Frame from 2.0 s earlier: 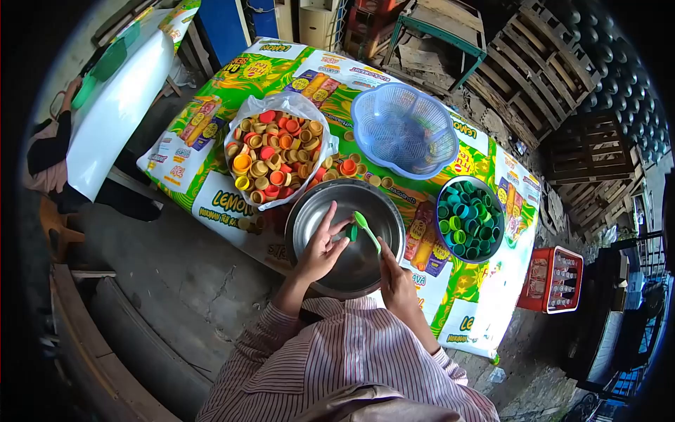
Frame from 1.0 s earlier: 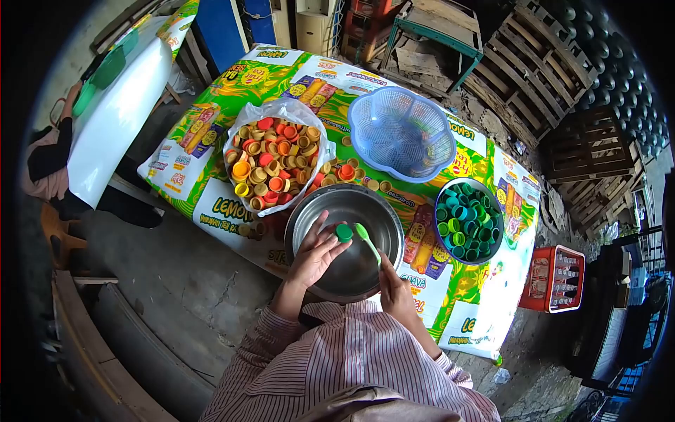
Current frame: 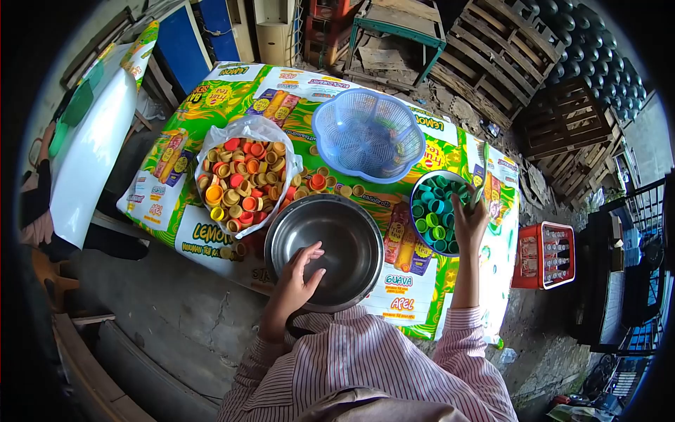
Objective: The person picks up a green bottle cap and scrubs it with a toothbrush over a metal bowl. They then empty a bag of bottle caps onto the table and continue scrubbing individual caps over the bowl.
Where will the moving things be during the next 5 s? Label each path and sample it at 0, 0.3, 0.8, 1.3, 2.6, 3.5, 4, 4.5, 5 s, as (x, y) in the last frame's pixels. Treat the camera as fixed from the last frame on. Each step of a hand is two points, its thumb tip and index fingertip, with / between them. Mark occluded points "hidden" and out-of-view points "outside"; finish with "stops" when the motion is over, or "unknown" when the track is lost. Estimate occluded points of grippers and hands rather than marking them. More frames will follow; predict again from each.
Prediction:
green and white toothbrush: (482, 179) (454, 182) (348, 166) (286, 124) (289, 77) (233, 88) (279, 68) (257, 79) (281, 77)
white plastic bag of bottle caps: (246, 174) (246, 174) (246, 174) (248, 164) (257, 158) (242, 152) (250, 155) (246, 155) (255, 154)
left hand: (324, 271)/(320, 243) (320, 270)/(319, 246) (272, 188)/(273, 174) (257, 185)/(249, 168) (194, 202)/(184, 193) (232, 184)/(214, 178) (234, 237)/(219, 226) (233, 195)/(209, 191) (238, 191)/(218, 183)
right hand: (453, 196)/(465, 187) (430, 209)/(448, 191) (323, 206)/(346, 205) (287, 153)/(295, 138) (287, 108)/(294, 101) (252, 119)/(252, 105) (272, 101)/(285, 95) (263, 110)/(271, 97) (282, 105)/(287, 100)

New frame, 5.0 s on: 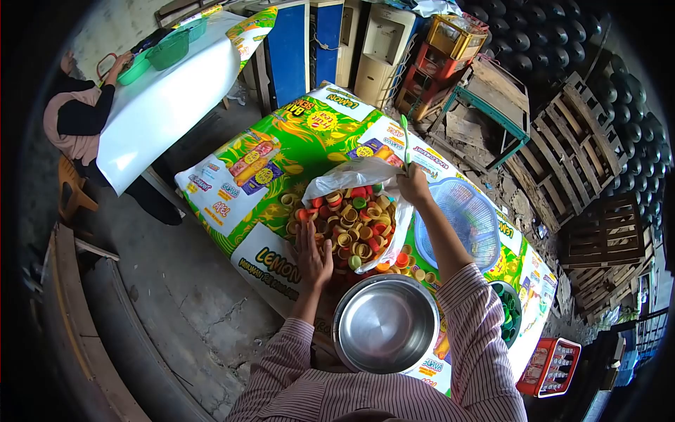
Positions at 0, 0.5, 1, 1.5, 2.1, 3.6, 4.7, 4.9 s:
green and white toothbrush: (407, 146) (401, 136) (406, 132) (409, 132) (402, 158) (394, 182) (361, 194) (374, 174)
handful of dark green and teal bottle caps: hidden hidden hidden hidden (363, 215) (362, 230) (303, 288) (302, 288)
left hand: (326, 240)/(307, 222) (330, 236)/(307, 217) (349, 200)/(346, 192) (362, 217)/(362, 206) (369, 219)/(364, 213) (378, 239)/(366, 225) (313, 289)/(298, 287) (312, 290)/(297, 286)
right hand: (399, 174)/(404, 171) (394, 173)/(402, 165) (394, 176)/(409, 162) (409, 173)/(414, 158) (385, 198)/(403, 181) (373, 230)/(390, 216) (381, 208)/(379, 193) (384, 211)/(384, 183)

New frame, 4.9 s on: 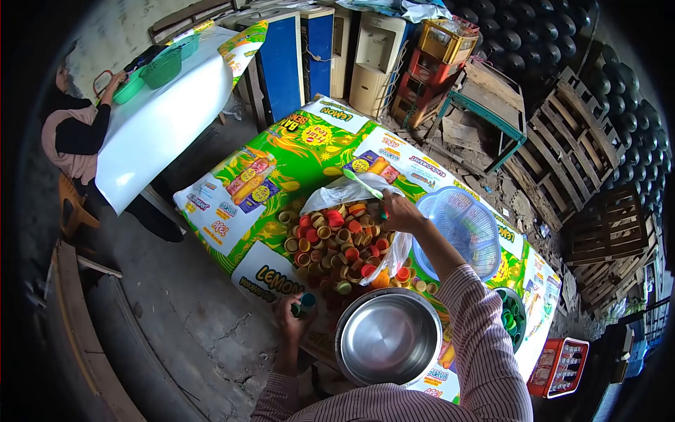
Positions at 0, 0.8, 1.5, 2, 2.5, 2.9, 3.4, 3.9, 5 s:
green and white toothbrush: (370, 188) (404, 197) (438, 204) (463, 312) (449, 336) (476, 346) (485, 358) (464, 350) (461, 356)
teal bottle cap: hidden hidden (398, 229) (418, 334) (406, 355) (392, 342) (391, 339) (413, 331) (396, 341)
left hand: (313, 307)/(298, 304) (319, 307)/(305, 303) (319, 307)/(307, 301) (323, 309)/(297, 283) (400, 346)/(410, 332) (390, 348)/(400, 333) (389, 345)/(399, 328) (413, 342)/(419, 324) (396, 347)/(405, 333)
right hand: (382, 224)/(380, 196) (383, 239)/(396, 223) (391, 235)/(411, 233) (412, 342)/(434, 339) (398, 365)/(426, 361) (430, 364)/(452, 344) (443, 370)/(456, 373) (435, 373)/(448, 370) (437, 378)/(447, 376)

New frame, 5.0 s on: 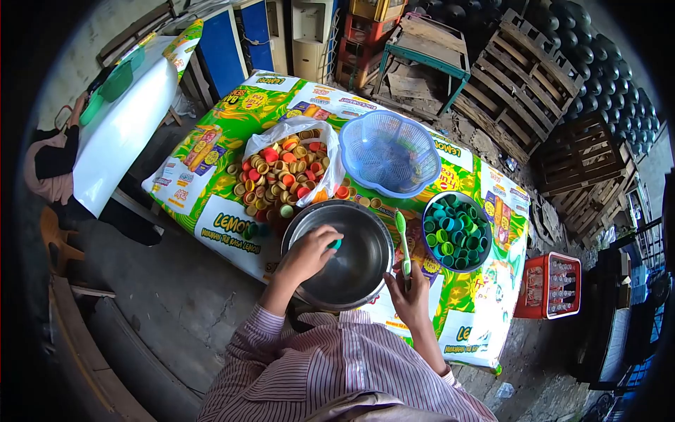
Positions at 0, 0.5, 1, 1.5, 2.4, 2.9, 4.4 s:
green and white toothbrush: (405, 247) (399, 244) (365, 244) (352, 253) (369, 244) (370, 241) (371, 250)
teal bottle cap: (335, 244) (343, 243) (328, 226) (333, 230) (343, 233) (337, 234) (339, 242)
left hand: (337, 250)/(343, 234) (340, 254)/(344, 238) (320, 234)/(324, 212) (325, 235)/(330, 222) (331, 224)/(344, 229) (329, 230)/(334, 231) (345, 252)/(291, 203)
right hand: (386, 276)/(397, 273) (385, 277)/(396, 263) (379, 275)/(374, 264) (366, 283)/(364, 258) (375, 279)/(379, 253) (379, 272)/(379, 248) (380, 279)/(382, 252)

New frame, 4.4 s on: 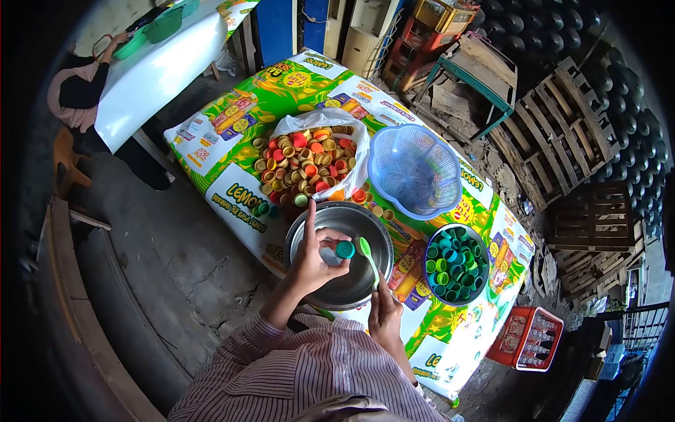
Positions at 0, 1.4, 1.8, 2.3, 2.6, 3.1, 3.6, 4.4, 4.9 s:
green and white toothbrush: (372, 264) (381, 268) (361, 276) (371, 260) (396, 262) (371, 277) (491, 249) (452, 268) (436, 290)
teal bottle cap: (345, 250) (347, 244) (342, 242) (342, 240) (346, 249) (365, 280) hidden hidden hidden
light green bottle cap: (302, 200) (302, 200) (302, 200) (302, 200) (302, 200) (302, 200) (302, 200) (330, 253) (333, 263)
left hand: (348, 260)/(310, 201) (340, 249)/(345, 226) (331, 237)/(345, 239) (329, 233)/(351, 239) (336, 242)/(355, 236) (358, 273)/(365, 261) (289, 207)/(296, 189) (329, 264)/(328, 246) (330, 268)/(344, 245)
right hand: (373, 293)/(382, 269) (382, 297)/(386, 276) (369, 300)/(373, 277) (372, 290)/(380, 266) (382, 286)/(390, 271) (364, 291)/(369, 286) (472, 263)/(480, 266) (435, 286)/(443, 279) (416, 308)/(422, 306)

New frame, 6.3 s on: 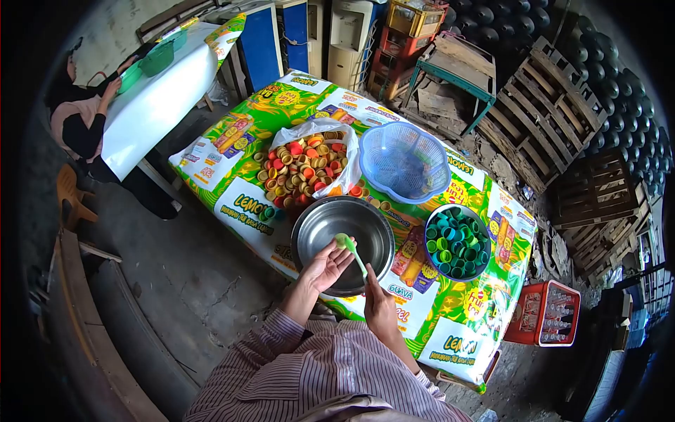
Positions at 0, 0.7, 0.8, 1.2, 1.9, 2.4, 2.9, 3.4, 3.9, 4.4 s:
green and white toothbrush: (359, 260) (362, 249) (364, 247) (362, 247) (356, 245) (359, 247) (367, 257) stops
left hand: (332, 239)/(344, 238) (342, 243)/(350, 242) (341, 243)/(350, 241) (341, 242)/(344, 235) (347, 247)/(334, 220) (349, 252)/(328, 214) (340, 250)/(311, 205) (345, 252)/(322, 206) stops
right hand: (369, 290)/(372, 266) (368, 276)/(368, 256) (371, 273)/(372, 253) (370, 273)/(370, 255) (366, 268)/(364, 251) (368, 271)/(366, 253) (375, 279)/(373, 260) stops

